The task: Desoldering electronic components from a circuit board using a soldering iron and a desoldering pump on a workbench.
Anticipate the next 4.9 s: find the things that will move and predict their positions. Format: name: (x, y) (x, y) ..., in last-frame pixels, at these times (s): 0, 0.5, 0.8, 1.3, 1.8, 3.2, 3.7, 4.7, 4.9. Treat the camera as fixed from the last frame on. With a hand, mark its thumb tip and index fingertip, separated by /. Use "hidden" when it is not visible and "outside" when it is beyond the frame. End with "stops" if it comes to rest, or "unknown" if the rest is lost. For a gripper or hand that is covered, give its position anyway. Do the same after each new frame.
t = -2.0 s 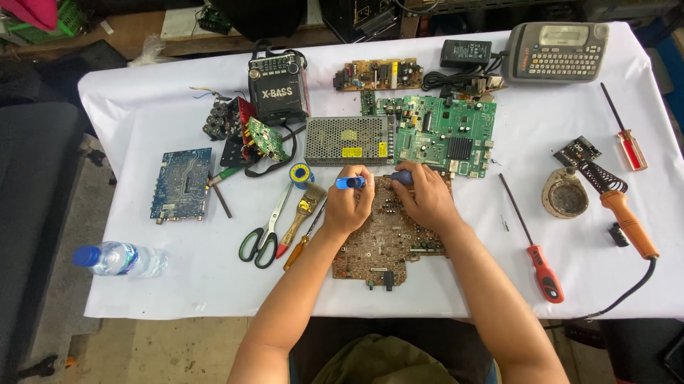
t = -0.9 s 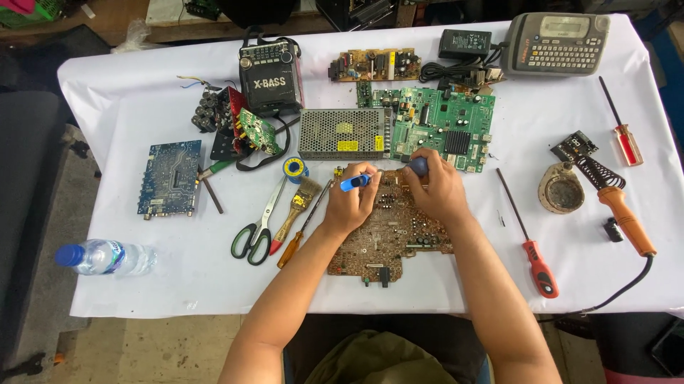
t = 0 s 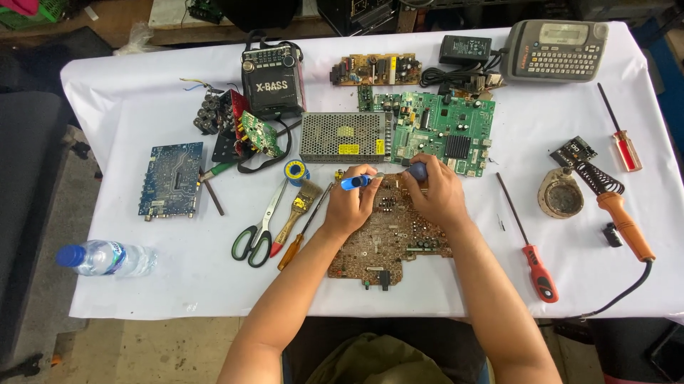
blue desoldering pump: (357, 182) (355, 182) (357, 182) (359, 180) (358, 181) (359, 180) (361, 195) (355, 195) (368, 205)
gray-blue handled soldering tool: (417, 171) (421, 169) (418, 170) (419, 169) (422, 168) (414, 170) (442, 170) (468, 161) (464, 161)
left hand: (380, 180)/(374, 175) (378, 179)/(372, 175) (380, 179)/(372, 174) (380, 179)/(373, 174) (380, 180)/(372, 175) (378, 179)/(373, 174) (388, 196)/(383, 188) (374, 193)/(369, 183) (388, 204)/(386, 188)
right hand: (405, 174)/(412, 162) (408, 171)/(417, 158) (405, 171)/(414, 159) (406, 171)/(414, 158) (410, 169)/(418, 158) (401, 173)/(410, 159) (429, 166)/(434, 163) (454, 156)/(462, 149) (449, 158)/(454, 152)

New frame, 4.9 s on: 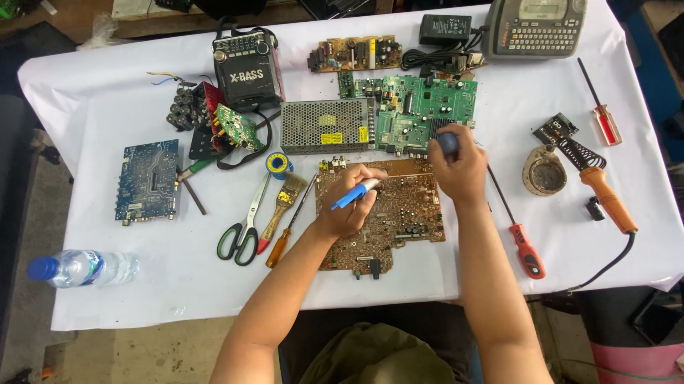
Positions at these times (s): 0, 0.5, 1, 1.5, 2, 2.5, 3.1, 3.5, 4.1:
blue desoldering pump: (353, 194) (341, 183) (341, 173) (332, 172) (323, 167) (332, 171) stops
gray-blue handled soldering tool: (448, 144) (415, 158) (412, 158) (409, 160) (416, 156) (410, 157) (413, 154) (416, 153) (407, 160)
left hand: (374, 193)/(371, 176) (363, 183)/(358, 170) (365, 175)/(359, 169) (356, 168)/(350, 163) (347, 164)/(342, 159) (354, 170)/(356, 172) (353, 172)/(354, 169) (355, 171)/(356, 172) (356, 173)/(353, 166)
right hand: (433, 142)/(438, 135) (400, 158)/(405, 148) (406, 159)/(399, 143) (397, 160)/(396, 149) (401, 158)/(406, 139) (395, 159)/(398, 143) (401, 155)/(404, 138) (402, 152)/(406, 137) (407, 159)/(396, 141)

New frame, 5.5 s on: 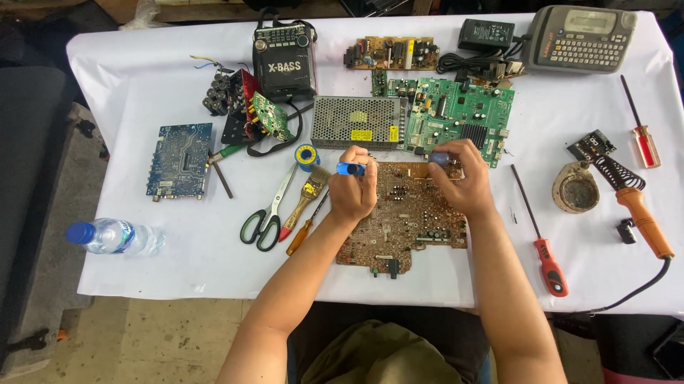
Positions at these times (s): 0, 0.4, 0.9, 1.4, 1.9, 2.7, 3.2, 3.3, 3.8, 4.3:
blue desoldering pump: (351, 170) (346, 168) (364, 165) (362, 159) (367, 164) (364, 162) (362, 156) stops
gray-blue handled soldering tool: (439, 159) (436, 164) (434, 159) (441, 160) (434, 167) (432, 167) stops
left hand: (371, 165)/(365, 153) (368, 162)/(364, 152) (386, 164)/(379, 153) (384, 163)/(378, 156) (392, 164)/(384, 157) (386, 164)/(381, 158) (385, 164)/(380, 156) stops
right hand: (431, 163)/(436, 148) (421, 169)/(423, 148) (424, 167)/(424, 147) (427, 167)/(438, 151) (422, 169)/(430, 161) (421, 170)/(425, 161) stops

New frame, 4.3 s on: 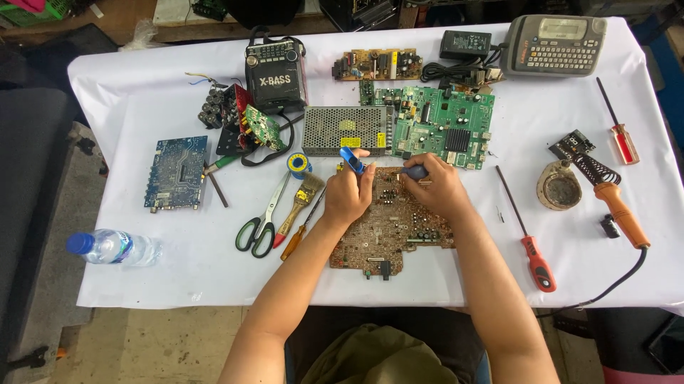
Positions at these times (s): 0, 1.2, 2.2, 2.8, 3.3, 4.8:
blue desoldering pump: (352, 161) (353, 168) (356, 171) (337, 168) (352, 163) (356, 166)
gray-blue handled soldering tool: (415, 172) (413, 167) (411, 163) (398, 157) (393, 158) (397, 164)
left hand: (372, 168)/(367, 157) (371, 166)/(366, 150) (373, 168)/(368, 149) (358, 162)/(347, 153) (369, 166)/(361, 149) (371, 169)/(366, 147)
right hand: (406, 176)/(409, 167) (400, 175)/(408, 160) (398, 170)/(410, 154) (392, 167)/(398, 149) (394, 167)/(392, 151) (392, 172)/(397, 153)

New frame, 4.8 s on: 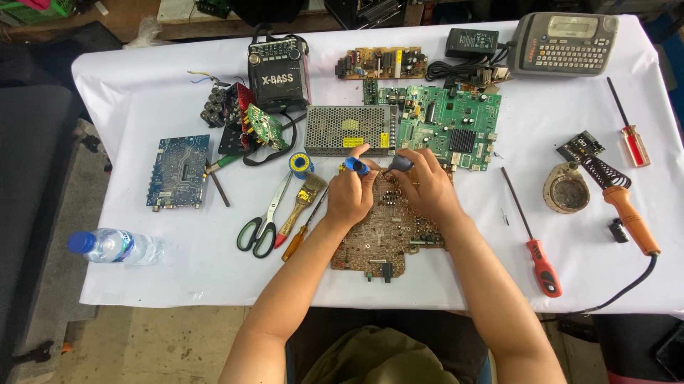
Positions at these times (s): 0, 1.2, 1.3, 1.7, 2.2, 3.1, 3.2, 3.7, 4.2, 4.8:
blue desoldering pump: (358, 166) (351, 163) (354, 161) (355, 163) (346, 162) (344, 165) (346, 164) (343, 163) (339, 160) (346, 162)
gray-blue handled soldering tool: (400, 164) (397, 175) (397, 177) (395, 178) (393, 176) (392, 179) (392, 180) (391, 182) (392, 182) (393, 187)
left hand: (373, 169)/(368, 147) (366, 166)/(358, 144) (367, 166)/(361, 145) (370, 169)/(365, 149) (363, 171)/(355, 145) (362, 165)/(353, 146) (363, 166)/(355, 145) (362, 167)/(354, 146) (357, 165)/(352, 151) (363, 171)/(362, 162)
right hand: (395, 173)/(399, 154) (387, 182)/(392, 167) (388, 184)/(392, 170) (386, 185)/(390, 171) (386, 184)/(390, 169) (384, 187)/(386, 171) (384, 188)/(386, 172) (383, 190)/(384, 174) (384, 188)/(385, 174) (382, 194)/(384, 180)

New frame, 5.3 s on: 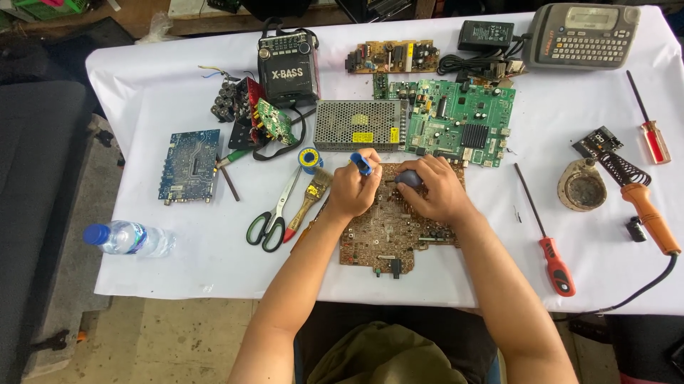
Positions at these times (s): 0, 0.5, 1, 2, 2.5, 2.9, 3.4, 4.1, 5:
blue desoldering pump: (361, 164) (362, 164) (363, 170) (375, 174) (371, 168) (372, 175) (372, 179) (379, 179) (362, 173)
gray-blue handled soldering tool: (408, 178) (405, 181) (433, 168) (434, 167) (442, 167) (462, 162) (456, 162) (445, 166) (445, 164)
left hand: (378, 174)/(379, 165) (380, 172)/(381, 166) (383, 171)/(384, 166) (399, 177)/(397, 169) (394, 175)/(394, 170) (399, 180)/(396, 170) (398, 181)/(398, 169) (406, 185)/(404, 166) (390, 175)/(390, 170)
right hand: (397, 186)/(399, 171) (396, 188)/(397, 174) (421, 172)/(423, 163) (421, 173)/(427, 163) (433, 172)/(434, 167) (453, 161)/(454, 161) (451, 163)/(448, 160) (434, 171)/(436, 164) (433, 169)/(436, 161)

